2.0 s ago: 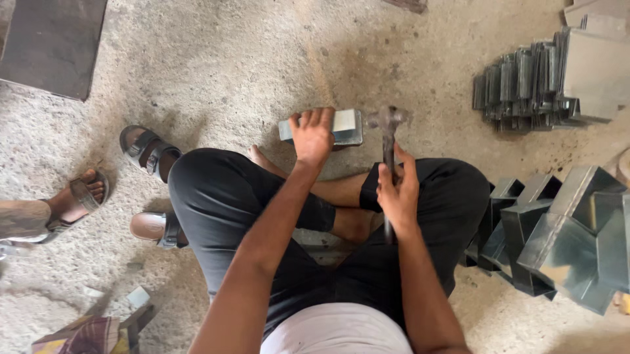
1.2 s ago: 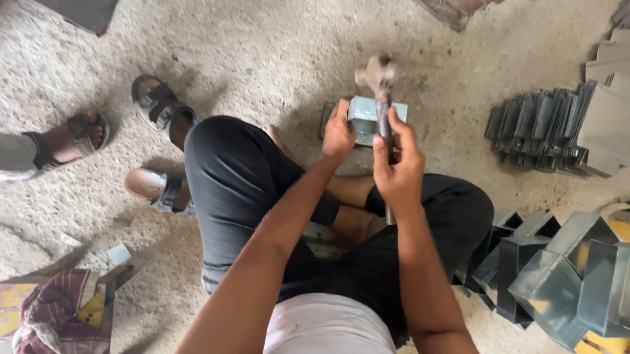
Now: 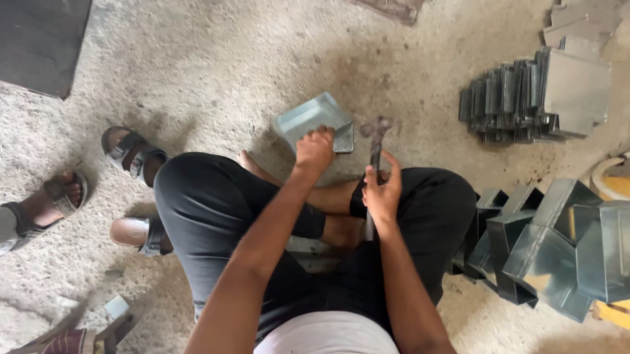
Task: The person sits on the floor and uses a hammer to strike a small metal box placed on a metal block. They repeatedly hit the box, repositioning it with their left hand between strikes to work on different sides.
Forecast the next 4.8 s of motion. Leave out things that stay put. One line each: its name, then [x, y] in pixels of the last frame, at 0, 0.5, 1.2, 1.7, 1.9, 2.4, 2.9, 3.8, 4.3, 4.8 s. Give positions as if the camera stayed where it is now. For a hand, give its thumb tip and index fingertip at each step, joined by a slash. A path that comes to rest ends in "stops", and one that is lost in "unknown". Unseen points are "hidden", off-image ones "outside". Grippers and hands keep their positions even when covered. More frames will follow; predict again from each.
ball-peen hammer: [375, 157] [378, 172] [388, 176] [334, 157] [374, 156] [359, 158] [355, 178] [342, 176] [356, 166] [367, 156]
small sheet-metal box: [311, 122] [328, 137] [343, 121] [343, 116] [343, 122] [304, 143] [251, 88] [139, 21] stops
small sheet-metal box: [603, 251] [603, 251] [603, 251] [603, 251] [603, 251] hidden hidden [572, 227] [384, 94] [325, 147]
left hand: [332, 143]/[331, 126] [346, 126]/[336, 130] [306, 119]/[313, 131] [305, 118]/[311, 126] [322, 130]/[317, 126] [298, 129]/[285, 122] [247, 108]/[250, 102] [579, 243]/[616, 249] [357, 139]/[367, 122] [324, 129]/[320, 106]
right hand: [368, 161]/[382, 147] [370, 189]/[386, 170] [376, 199]/[401, 181] [347, 182]/[351, 160] [370, 179]/[381, 155] [352, 174]/[363, 155] [347, 187]/[358, 172] [336, 183]/[342, 172] [350, 175]/[351, 173] [355, 172]/[367, 151]

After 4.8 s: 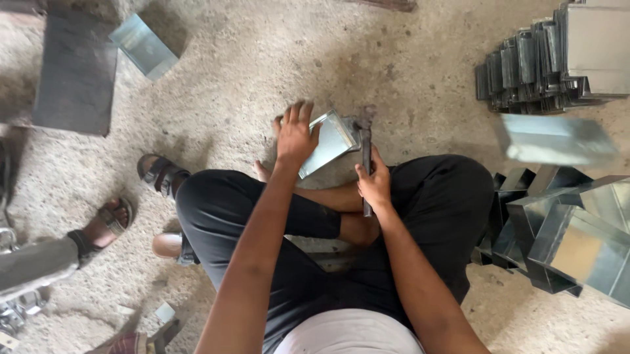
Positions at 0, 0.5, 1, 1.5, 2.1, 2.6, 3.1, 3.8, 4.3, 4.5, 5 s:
ball-peen hammer: [366, 148] [361, 138] [407, 121] [381, 113] [376, 130] [327, 115] [353, 95] [419, 110] [369, 121] [365, 130] [373, 151]
small sheet-metal box: [323, 144] [319, 146] [305, 126] [304, 122] [319, 114] [319, 115] [327, 113] [307, 127] [306, 125] [308, 127] [309, 130]
left hand: [318, 126]/[311, 104] [313, 129]/[327, 117] [320, 124]/[322, 110] [319, 119]/[320, 110] [313, 128]/[306, 107] [320, 127]/[312, 111] [322, 125]/[317, 114] [329, 118]/[328, 103] [323, 123]/[324, 106] [323, 118]/[324, 106] [337, 128]/[325, 108]
right hand: [355, 165]/[366, 143] [357, 165]/[369, 142] [389, 165]/[410, 137] [374, 152]/[391, 127] [373, 188]/[398, 149] [334, 159]/[336, 126] [349, 151]/[360, 124] [394, 161]/[426, 130] [366, 150]/[379, 128] [361, 151]/[370, 127] [367, 167]/[369, 154]

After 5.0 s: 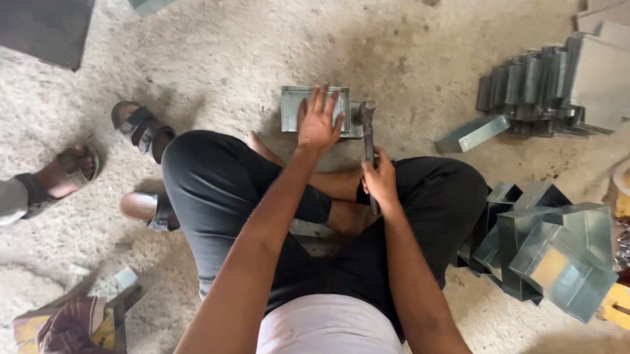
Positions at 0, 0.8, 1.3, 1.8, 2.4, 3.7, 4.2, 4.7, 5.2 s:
ball-peen hammer: [369, 141] [368, 137] [488, 205] [369, 136] [374, 133] [364, 124] [379, 141] [362, 141] [345, 116]
small sheet-metal box: [315, 109] [314, 108] [353, 98] [348, 97] [311, 102] [322, 115] [312, 115] [335, 93] [340, 81]
left hand: [338, 111]/[329, 87] [340, 85]/[326, 98] [317, 98]/[324, 110] [321, 98]/[327, 110] [337, 115]/[335, 105] [301, 103]/[301, 74] [285, 118]/[260, 107] [356, 85]/[362, 62] [374, 78]/[366, 80]
right hand: [361, 157]/[364, 144] [363, 151]/[370, 132] [445, 223]/[463, 174] [362, 164]/[378, 134] [367, 142]/[370, 132] [358, 140]/[366, 123] [373, 146]/[375, 138] [353, 144]/[361, 136] [349, 131]/[353, 122]

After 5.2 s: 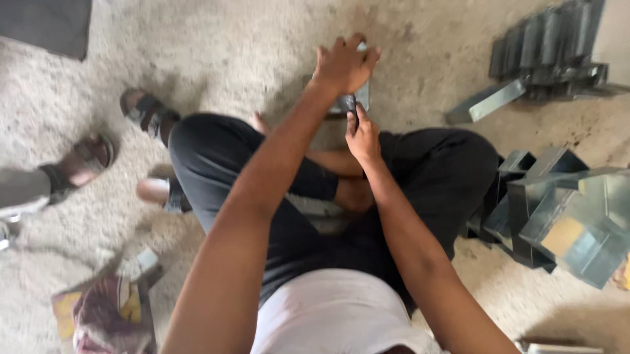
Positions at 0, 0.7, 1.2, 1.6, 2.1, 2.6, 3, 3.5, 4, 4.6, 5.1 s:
ball-peen hammer: [352, 106] [344, 112] [351, 118] [409, 128] [394, 127] [370, 118] [380, 123] [392, 96] [390, 117] [331, 96] [342, 99]
small sheet-metal box: [345, 71] [344, 71] [346, 77] [296, 93] [312, 95] [315, 113] [324, 90] [322, 89] [319, 93] [357, 76] [366, 87]
left hand: [379, 66]/[372, 68] [379, 62]/[381, 55] [363, 86]/[377, 48] [343, 73]/[358, 69] [355, 103]/[349, 74] [326, 96]/[344, 85] [338, 93]/[345, 76] [339, 82]/[341, 74] [331, 99]/[329, 73] [332, 103]/[329, 86] [340, 101]/[334, 78]
right hand: [356, 121]/[361, 112] [345, 129]/[348, 124] [350, 133]/[354, 131] [406, 138]/[402, 132] [384, 137]/[390, 126] [366, 135]/[378, 114] [374, 135]/[385, 116] [385, 112]/[392, 94] [388, 139]/[400, 110] [337, 124]/[341, 98] [340, 123]/[344, 101]

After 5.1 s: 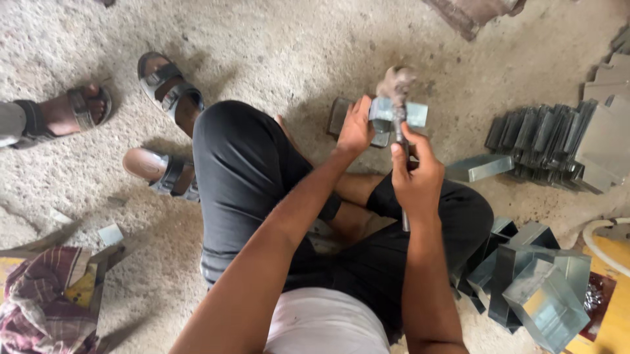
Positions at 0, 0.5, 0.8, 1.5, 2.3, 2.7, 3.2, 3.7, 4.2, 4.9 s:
ball-peen hammer: [400, 120] [406, 126] [426, 144] [402, 148] [431, 158] [394, 175] [474, 185] [431, 151] [395, 166] [433, 133]
small sheet-metal box: [398, 114] [395, 110] [363, 129] [328, 101] [334, 104] [338, 110] [383, 107] [382, 112] [338, 106] [331, 130]
left hand: [368, 120]/[372, 98] [368, 119]/[371, 99] [348, 119]/[346, 92] [365, 102]/[373, 94] [375, 98]/[362, 101] [379, 93]/[368, 103] [356, 95]/[356, 106] [358, 100]/[360, 107] [363, 126]/[366, 119] [345, 117]/[349, 80]
right hand: [391, 140]/[400, 122] [401, 139]/[410, 123] [418, 161]/[425, 151] [392, 158]/[410, 147] [413, 178]/[425, 163] [387, 187]/[398, 169] [441, 198]/[480, 194] [416, 170]/[431, 145] [387, 168]/[404, 156] [418, 154]/[443, 137]

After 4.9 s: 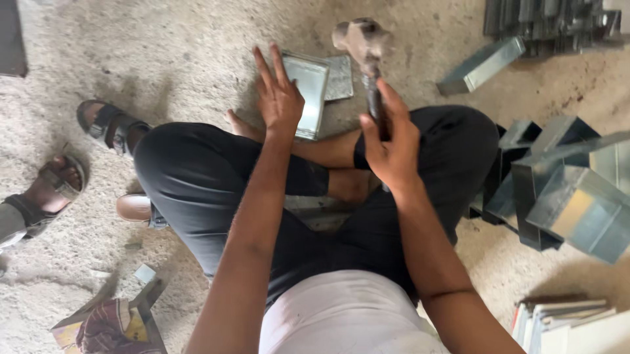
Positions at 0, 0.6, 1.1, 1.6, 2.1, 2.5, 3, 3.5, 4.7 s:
ball-peen hammer: [372, 84] [354, 95] [368, 98] [362, 95] [345, 122] [344, 119] [365, 104] [361, 105] [393, 65]
small sheet-metal box: [300, 95] [309, 90] [309, 90] [282, 69] [210, 7] outside outside outside hidden
small sheet-metal box: [583, 212] [583, 212] [583, 212] [583, 212] [583, 212] [623, 227] [322, 59] [305, 91] [304, 67]
left hand: [293, 86]/[273, 45] [286, 83]/[276, 49] [269, 59]/[269, 68] [258, 72]/[243, 59] [395, 102]/[397, 70] [561, 233]/[574, 231] [313, 101]/[314, 98] [311, 64]/[299, 21] [321, 58]/[321, 44]
right hand: [365, 115]/[385, 83] [350, 106]/[358, 77] [362, 108]/[371, 92] [359, 103]/[367, 86] [318, 122]/[330, 104] [322, 132]/[323, 121] [358, 107]/[362, 102] [349, 122]/[358, 100] [385, 96]/[413, 62]

